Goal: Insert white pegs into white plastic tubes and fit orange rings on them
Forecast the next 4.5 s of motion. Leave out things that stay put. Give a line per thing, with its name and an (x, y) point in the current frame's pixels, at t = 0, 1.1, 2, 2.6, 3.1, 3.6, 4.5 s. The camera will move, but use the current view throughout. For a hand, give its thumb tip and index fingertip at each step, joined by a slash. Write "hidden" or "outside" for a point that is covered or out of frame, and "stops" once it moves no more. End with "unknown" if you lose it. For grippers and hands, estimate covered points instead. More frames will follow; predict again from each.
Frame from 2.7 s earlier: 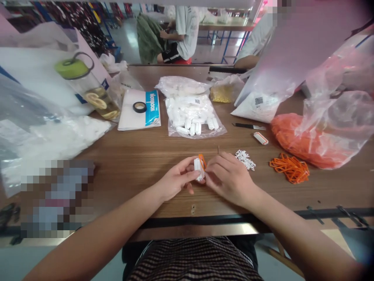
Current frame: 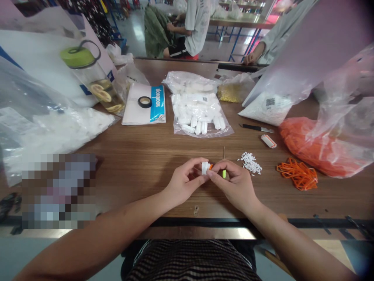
left hand: (210, 177)/(208, 164) (209, 177)/(208, 164) (203, 171)/(203, 157) (202, 167)/(202, 154) (202, 169)/(204, 153) (203, 172)/(207, 158) (203, 174)/(213, 164)
right hand: (211, 172)/(214, 176) (210, 173)/(210, 169) (209, 177)/(208, 177) (209, 178)/(208, 178) (210, 173)/(209, 174) (209, 172)/(210, 175) (208, 173)/(207, 178)

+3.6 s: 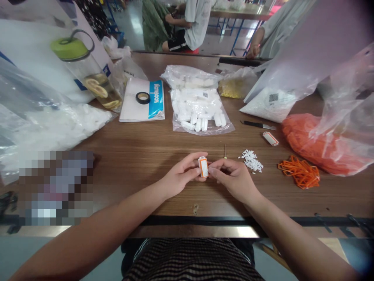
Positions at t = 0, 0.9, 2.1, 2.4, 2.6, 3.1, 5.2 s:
white plastic tube with orange ring: (203, 167) (204, 174) (202, 174) (200, 170) (200, 170) (200, 170) (268, 142)
left hand: (202, 170)/(207, 156) (203, 172)/(213, 162) (201, 166)/(209, 165) (197, 161)/(204, 159) (197, 161)/(204, 158) (197, 161)/(205, 159) (201, 183)/(205, 165)
right hand: (209, 171)/(209, 173) (208, 171)/(207, 176) (206, 174)/(207, 177) (203, 176)/(204, 174) (203, 174)/(204, 173) (202, 174)/(205, 174) (268, 134)/(274, 127)

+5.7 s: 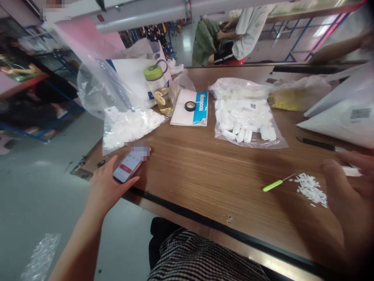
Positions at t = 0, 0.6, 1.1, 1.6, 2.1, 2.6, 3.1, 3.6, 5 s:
white perforated plastic tube: hidden hidden hidden hidden hidden hidden (251, 137) (247, 176) (244, 185)
smartphone: (131, 164) (134, 166) (165, 146) (168, 140) stops
left hand: (137, 176)/(117, 155) (135, 178)/(114, 159) (167, 156)/(151, 137) (177, 151)/(161, 129) (248, 194)/(248, 185) (244, 189)/(246, 186) (242, 185)/(245, 184) (242, 180)/(246, 175) (240, 188)/(244, 184)

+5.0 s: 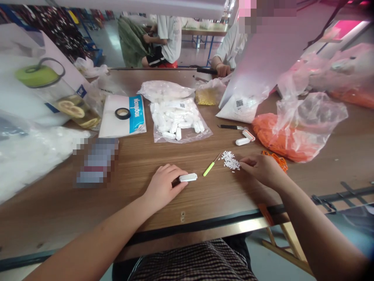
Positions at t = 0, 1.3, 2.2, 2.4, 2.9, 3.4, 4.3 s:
right hand: (242, 165)/(241, 167) (191, 180)/(190, 182) (193, 180)/(191, 181) (226, 151)/(225, 152) (235, 151)/(233, 151) (235, 151)/(233, 152) (193, 177)/(193, 180)

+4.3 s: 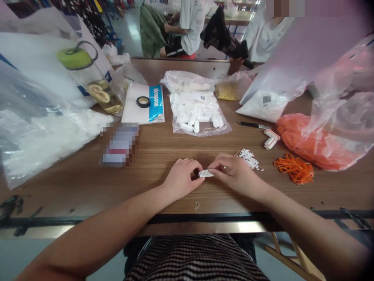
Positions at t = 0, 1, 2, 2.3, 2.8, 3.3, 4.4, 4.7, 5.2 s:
right hand: (212, 170)/(211, 173) (207, 178)/(204, 178) (251, 152)/(247, 152) (255, 153)/(257, 158) (253, 155)/(254, 157) (209, 171)/(210, 174) (239, 152)/(236, 153) (253, 152)/(252, 154) (253, 151)/(252, 154)

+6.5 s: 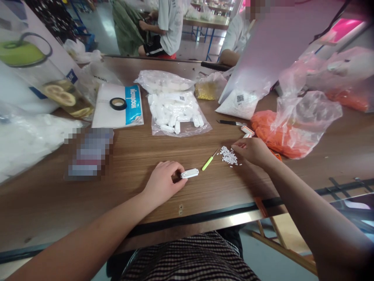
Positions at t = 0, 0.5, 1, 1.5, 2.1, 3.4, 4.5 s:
right hand: (233, 147)/(233, 148) (238, 147)/(232, 147) (230, 148)/(229, 150) (235, 146)/(233, 147) (233, 148)/(235, 150) (192, 171)/(193, 174) (190, 176)/(190, 178)

